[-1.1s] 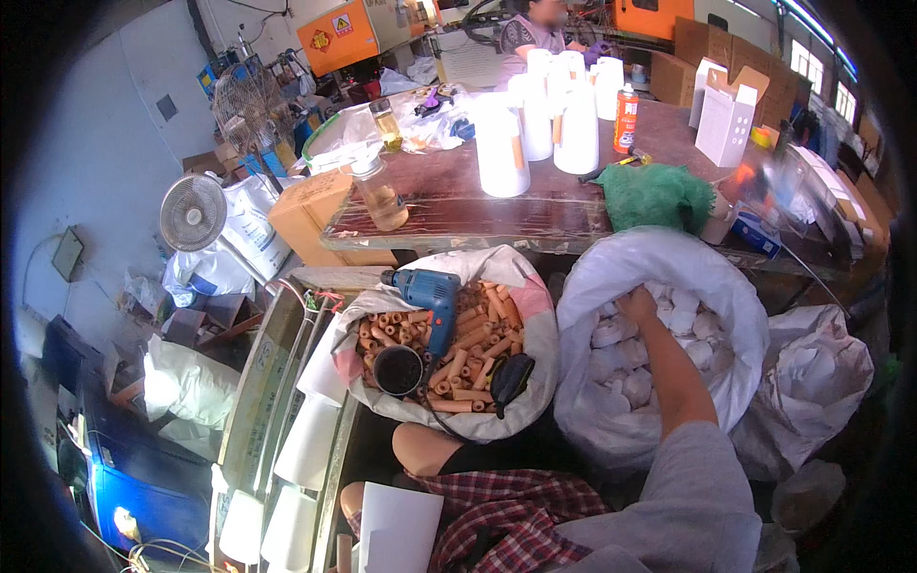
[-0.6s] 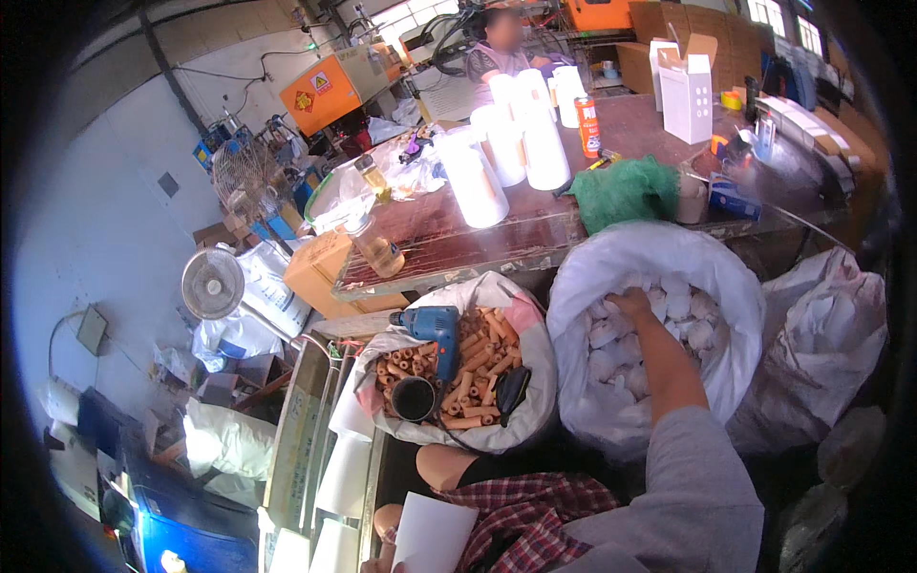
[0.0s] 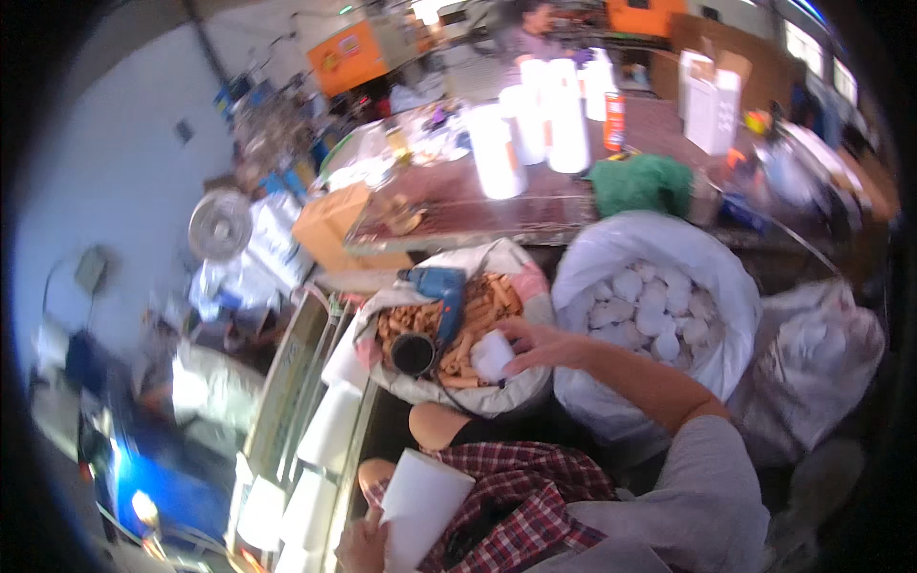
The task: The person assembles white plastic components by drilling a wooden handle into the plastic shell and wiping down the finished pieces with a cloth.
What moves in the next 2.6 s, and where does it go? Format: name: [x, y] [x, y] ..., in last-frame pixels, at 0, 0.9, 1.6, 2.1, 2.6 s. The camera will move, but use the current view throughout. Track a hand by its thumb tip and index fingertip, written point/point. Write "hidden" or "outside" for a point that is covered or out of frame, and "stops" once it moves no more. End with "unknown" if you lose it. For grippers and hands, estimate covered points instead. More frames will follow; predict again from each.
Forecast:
white plastic shell with wooden handle: [421, 510] [352, 473] [293, 474] [298, 477] [281, 477]
white round plastic lid: [493, 355] [394, 412] [335, 456] [326, 458] [320, 441]
left hand: [388, 516]/[376, 512] [331, 509]/[330, 505] [333, 498]/[339, 490] [333, 496]/[342, 487] [319, 493]/[326, 482]
right hand: [511, 376]/[493, 342] [414, 440]/[380, 385] [359, 470]/[320, 437] [353, 457]/[316, 458] [345, 475]/[316, 412]

